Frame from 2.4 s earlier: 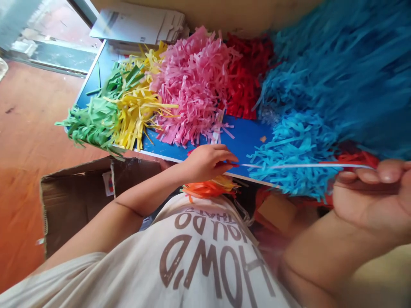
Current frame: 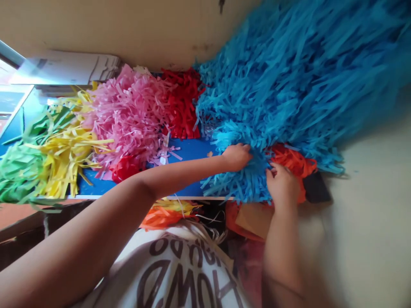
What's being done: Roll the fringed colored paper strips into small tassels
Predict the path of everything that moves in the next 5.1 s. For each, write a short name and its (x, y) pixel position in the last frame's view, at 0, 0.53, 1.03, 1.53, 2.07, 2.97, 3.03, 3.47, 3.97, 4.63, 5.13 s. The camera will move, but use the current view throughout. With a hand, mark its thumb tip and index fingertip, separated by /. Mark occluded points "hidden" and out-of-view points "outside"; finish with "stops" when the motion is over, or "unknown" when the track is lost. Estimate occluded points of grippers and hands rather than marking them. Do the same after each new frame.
blue fringed paper strip: (256, 163) (257, 163) (253, 167) (253, 166) (252, 160) (134, 134) (157, 166) (140, 178) (163, 171) (187, 163) (182, 163)
left hand: (248, 163)/(249, 160) (249, 155)/(249, 157) (258, 157)/(255, 159) (256, 162)/(253, 158) (242, 156)/(252, 160) (131, 146)/(136, 157) (132, 150)/(137, 159) (118, 182)/(121, 172) (159, 160)/(164, 148) (162, 171)/(172, 166) (163, 175)/(172, 172)
right hand: (266, 168)/(267, 161) (269, 164)/(268, 166) (258, 167)/(256, 168) (257, 166)/(258, 164) (262, 158)/(264, 148) (227, 151)/(241, 118) (167, 192)/(171, 147) (154, 173)/(168, 173) (178, 175)/(170, 172) (218, 158)/(210, 152) unknown

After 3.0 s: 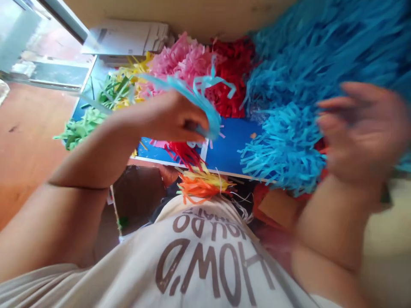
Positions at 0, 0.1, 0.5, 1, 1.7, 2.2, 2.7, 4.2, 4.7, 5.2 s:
blue fringed paper strip: (200, 104) (215, 138) (205, 145) (213, 145) (233, 142) (229, 140) (224, 145) (233, 148) (228, 146) (224, 146)
left hand: (197, 115)/(196, 127) (197, 119)/(197, 129) (190, 145)/(189, 138) (213, 134)/(215, 123) (209, 146)/(217, 143) (210, 149)/(217, 148) (212, 154)/(214, 155) (220, 144)/(220, 146) (218, 155)/(217, 151) (215, 143)/(210, 147)
right hand: (318, 120)/(339, 87) (252, 153)/(255, 113) (221, 141)/(225, 145) (226, 151)/(218, 147) (267, 139)/(260, 132) unknown

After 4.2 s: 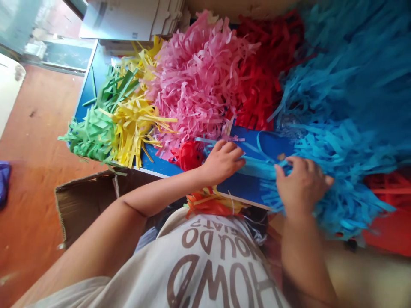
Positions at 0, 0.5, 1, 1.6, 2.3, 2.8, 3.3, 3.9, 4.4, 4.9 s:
blue fringed paper strip: (256, 169) (249, 165) (244, 162) (244, 163) (243, 160) (244, 162) (243, 163) (245, 161) (245, 162) (244, 164)
left hand: (239, 162)/(238, 162) (235, 174)/(234, 168) (233, 159)/(226, 161) (235, 155)/(231, 154) (236, 159)/(231, 160) (231, 161)/(226, 159) (230, 157)/(224, 158) (239, 163)/(235, 164) (234, 160)/(233, 161) (232, 159)/(226, 157)
right hand: (279, 165)/(284, 161) (256, 172)/(254, 174) (255, 164)/(257, 170) (259, 160)/(264, 164) (251, 163)/(251, 165) (260, 165)/(260, 168) (260, 162)/(262, 168) (254, 162)/(254, 166) (257, 165)/(253, 167) (258, 163)/(260, 166)

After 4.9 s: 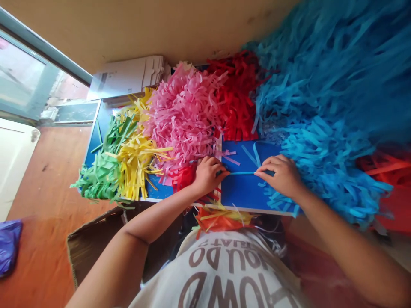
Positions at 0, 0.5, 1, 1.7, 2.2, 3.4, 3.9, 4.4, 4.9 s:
blue fringed paper strip: (242, 174) (239, 173) (242, 193) (236, 237) (224, 200) (247, 228) (247, 232) (246, 238) (237, 241)
thin white string: (273, 242) hidden hidden hidden (283, 151) (259, 206) (257, 207) (258, 204) (255, 203)
left hand: (229, 171)/(224, 171) (235, 178)/(236, 177) (236, 188)/(241, 186) (247, 214)/(252, 208) (226, 179)/(228, 181) (247, 224)/(250, 219) (247, 224)/(247, 225) (252, 233)/(251, 228) (253, 229)/(253, 226)
right hand: (255, 170)/(258, 172) (250, 172)/(248, 174) (250, 182)/(244, 184) (249, 206)/(255, 196) (270, 153)/(268, 153) (257, 220)/(256, 218) (259, 225)/(259, 220) (260, 223)/(261, 218) (257, 222)/(261, 217)

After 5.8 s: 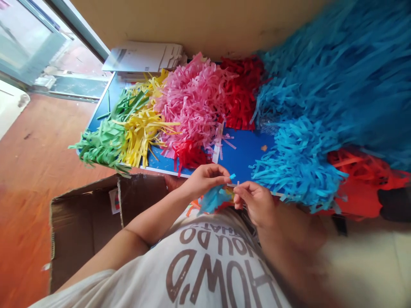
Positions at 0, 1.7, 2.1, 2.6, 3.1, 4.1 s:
red paper tassel: (189, 155) (201, 163) (203, 171) (214, 199) (217, 191) (217, 195)
blue fringed paper strip: (215, 196) (205, 211) stops
thin white string: (235, 186) hidden (242, 192) (237, 180) (237, 178) (236, 182)
left hand: (233, 180)/(227, 179) (205, 142)/(205, 142) (215, 164)/(214, 164) (235, 182)/(231, 179) (232, 172)/(231, 173) (234, 177)/(231, 178)

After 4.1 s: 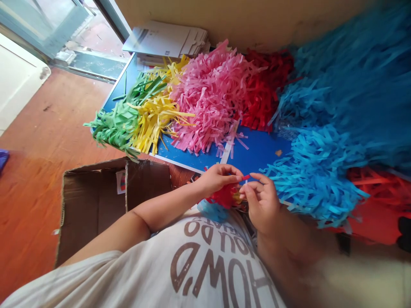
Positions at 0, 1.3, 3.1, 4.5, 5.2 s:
red paper tassel: (224, 194) (223, 196) (215, 191) stops
thin white string: (247, 184) (251, 182) (258, 203) hidden hidden
pink fringed paper strip: hidden hidden (220, 92) (218, 83) (218, 79)
left hand: (246, 179)/(241, 179) (247, 180)/(245, 179) (226, 114)/(224, 103) (209, 94)/(209, 99) (206, 91)/(209, 95)
right hand: (247, 187)/(250, 176) (252, 184)/(255, 179) (270, 138)/(270, 128) (225, 74)/(224, 73) (228, 64)/(227, 66)

